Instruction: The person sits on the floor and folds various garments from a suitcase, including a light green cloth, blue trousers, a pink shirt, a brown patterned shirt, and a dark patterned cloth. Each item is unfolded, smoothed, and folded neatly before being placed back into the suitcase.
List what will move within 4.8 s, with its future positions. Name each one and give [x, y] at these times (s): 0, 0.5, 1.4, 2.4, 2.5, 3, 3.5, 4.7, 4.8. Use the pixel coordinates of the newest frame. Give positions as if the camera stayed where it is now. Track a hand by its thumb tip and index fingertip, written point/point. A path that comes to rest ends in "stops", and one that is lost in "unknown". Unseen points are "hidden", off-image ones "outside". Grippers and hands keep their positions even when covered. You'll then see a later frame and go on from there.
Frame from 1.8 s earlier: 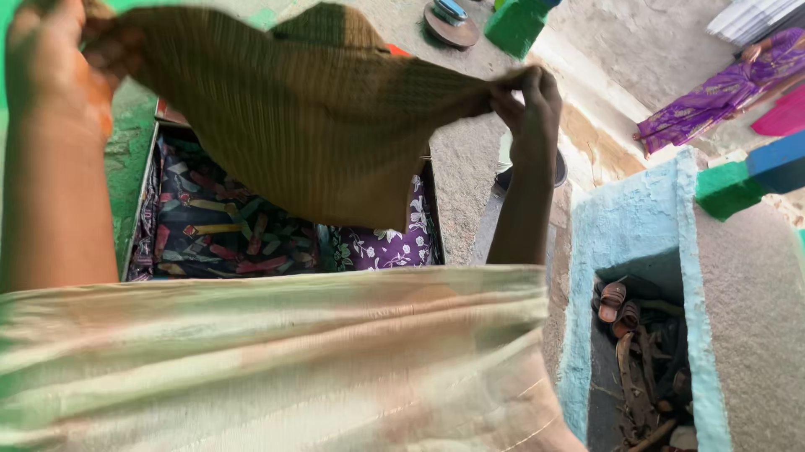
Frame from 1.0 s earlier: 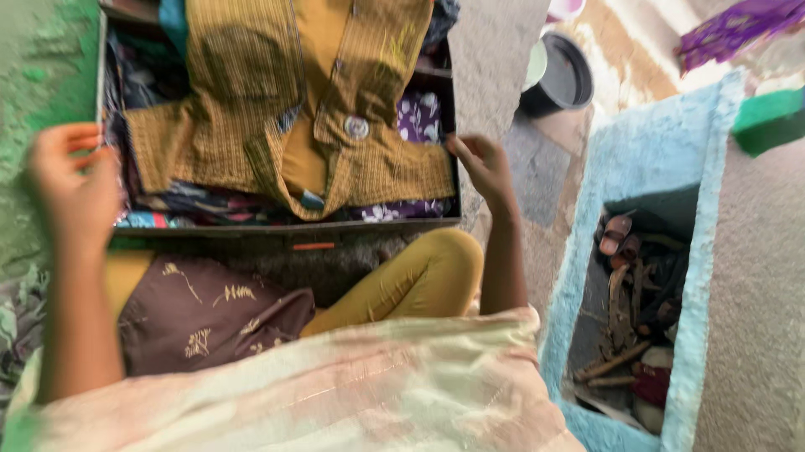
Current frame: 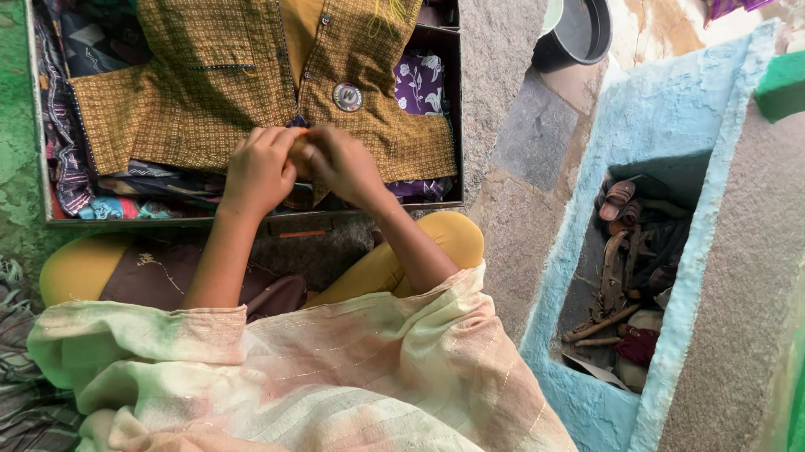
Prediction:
brown patterned shirt: [277, 78] [279, 78] [268, 59] [291, 62] [290, 62] [286, 47] [284, 50] [288, 67] [286, 70]
left hand: [289, 160]/[299, 134] [291, 161]/[300, 132] [290, 175]/[311, 152] [308, 189]/[309, 168] [312, 185]/[311, 157] [313, 180]/[329, 158] [319, 179]/[319, 166] [304, 171]/[311, 164] [303, 173]/[310, 166]
right hand: [312, 147]/[314, 125] [361, 134]/[358, 80] [317, 49]/[313, 23] outside outside outside outside [257, 339]/[211, 313] [254, 343]/[211, 316]

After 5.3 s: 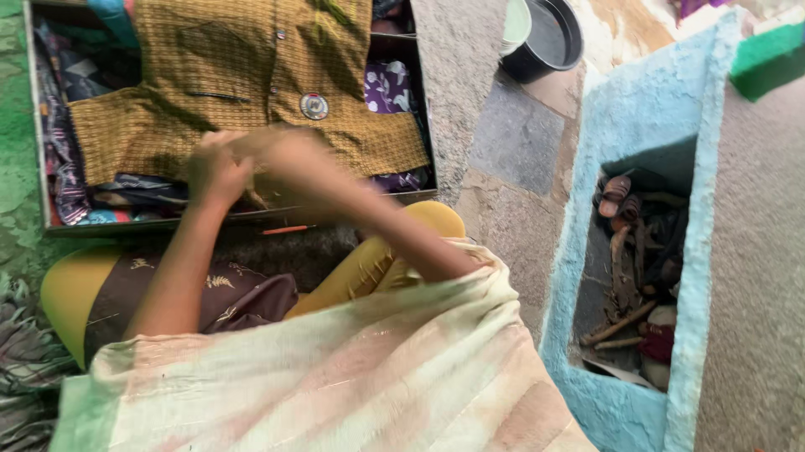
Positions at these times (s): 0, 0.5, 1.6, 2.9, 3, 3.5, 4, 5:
brown patterned shirt: [258, 82] [259, 76] [262, 40] [262, 58] [261, 58] [259, 56] stops
left hand: [251, 147]/[256, 146] [146, 154]/[95, 110] [283, 119]/[249, 77] [267, 126]/[252, 109] stops
right hand: [269, 184]/[247, 149] [361, 138]/[380, 115] [308, 118]/[323, 76] [282, 137]/[270, 118] [278, 136]/[268, 119] [283, 123]/[277, 114] [277, 124]/[274, 107] [277, 127]/[276, 113]

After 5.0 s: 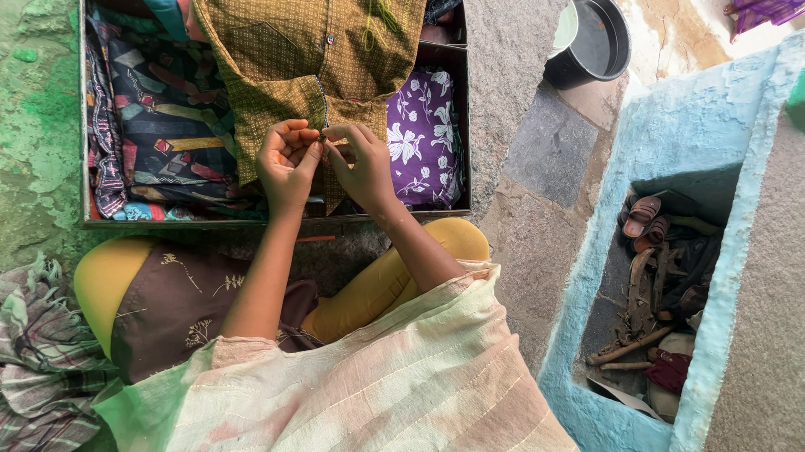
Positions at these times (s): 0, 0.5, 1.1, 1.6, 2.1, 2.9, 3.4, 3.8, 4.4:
brown patterned shirt: [312, 75] [314, 74] [315, 73] [313, 44] outside [488, 79] [439, 158] [388, 170] [366, 140]
left hand: [317, 141]/[305, 124] [318, 141]/[307, 126] [321, 140]/[314, 127] [296, 152]/[264, 118] [238, 107]/outside outside [271, 200]/[266, 177] [279, 258]/[274, 248] [317, 126]/[305, 87]
right hand: [326, 145]/[327, 131] [326, 147]/[327, 135] [327, 147]/[334, 129] [355, 56]/[357, 50] outside outside [556, 195]/[560, 195] [414, 136]/[422, 126] [365, 126]/[362, 121]

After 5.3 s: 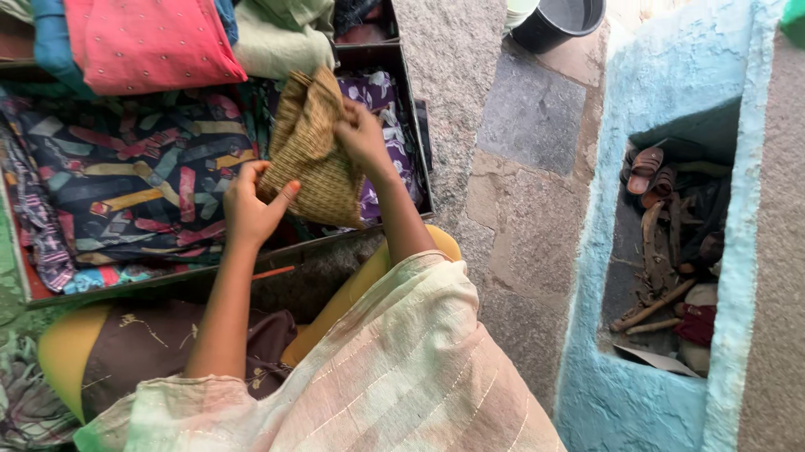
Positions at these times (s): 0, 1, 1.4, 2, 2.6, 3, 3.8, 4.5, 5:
brown patterned shirt: [314, 153] [292, 177] [287, 184] [292, 182] [295, 185] [296, 185] [293, 183] [297, 182] [305, 182]
left hand: [297, 183]/[268, 165] [226, 176]/[183, 164] [225, 185]/[175, 173] [314, 207]/[310, 173] [316, 210]/[300, 161] [322, 222]/[302, 158] [321, 223]/[302, 162] [325, 226]/[303, 164] [326, 222]/[311, 166]
right hand: [338, 124]/[342, 97] [370, 157]/[379, 142] [359, 138]/[331, 111] [348, 127]/[340, 118] [380, 116]/[375, 113] [336, 116]/[337, 122] [340, 117]/[348, 118] [383, 104]/[385, 87] [351, 133]/[343, 122]

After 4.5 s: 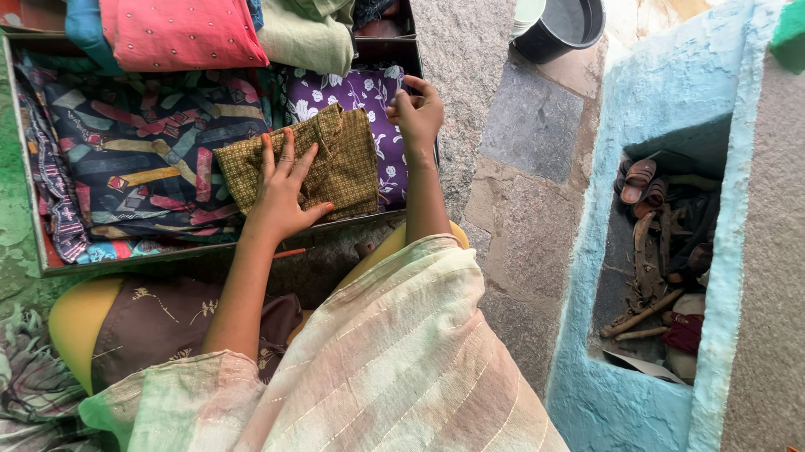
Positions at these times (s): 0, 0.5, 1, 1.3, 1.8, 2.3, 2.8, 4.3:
brown patterned shirt: [308, 166] [315, 167] [311, 159] [301, 169] [308, 163] [311, 170] [304, 170] [156, 8]
left hand: [333, 209]/[317, 147] [335, 206]/[324, 149] [335, 203]/[325, 146] [335, 201]/[323, 140] [331, 196]/[307, 129] [331, 185]/[299, 137] [263, 169]/[219, 164] [265, 155]/[223, 117]
right hand: [396, 96]/[399, 79] [364, 121]/[358, 109] [383, 95]/[390, 100] [328, 113]/[343, 97] [326, 119]/[344, 94] [335, 121]/[355, 110] [333, 117]/[350, 110] [272, 152]/[273, 135]

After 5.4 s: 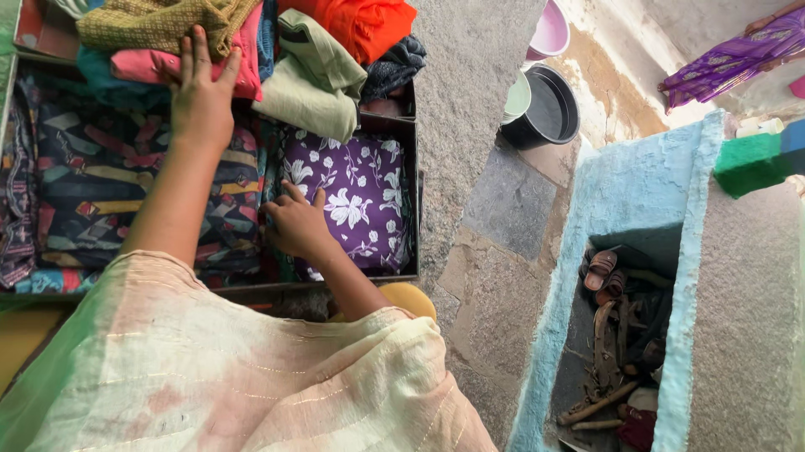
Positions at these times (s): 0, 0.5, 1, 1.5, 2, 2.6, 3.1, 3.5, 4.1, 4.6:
brown patterned shirt: [170, 23] [142, 21] [188, 28] [188, 28] [188, 28] [188, 28] hidden hidden hidden hidden
dark multicolour patterned cloth: [145, 182] [145, 182] [145, 182] [161, 186] [170, 175] [163, 177] [206, 207] [223, 190] [234, 177] [218, 183]
pink shirt: [189, 65] [167, 50] [193, 64] stops
left hand: [222, 90]/[237, 53] [227, 95]/[211, 49] [189, 193]/[113, 159] [122, 199]/[35, 183] [107, 201]/[48, 188] [127, 196]/[68, 185] [415, 207]/[407, 170] [187, 182]/[150, 153] [176, 185]/[154, 175] [223, 209]/[212, 171]
right hand: [267, 230]/[265, 210] [267, 226]/[268, 209] [279, 227]/[279, 209] [278, 219]/[274, 202] [278, 220]/[275, 203] [274, 217]/[271, 199] [469, 167]/[455, 157] [266, 208]/[268, 169] [244, 250]/[226, 196] [216, 230]/[226, 167]

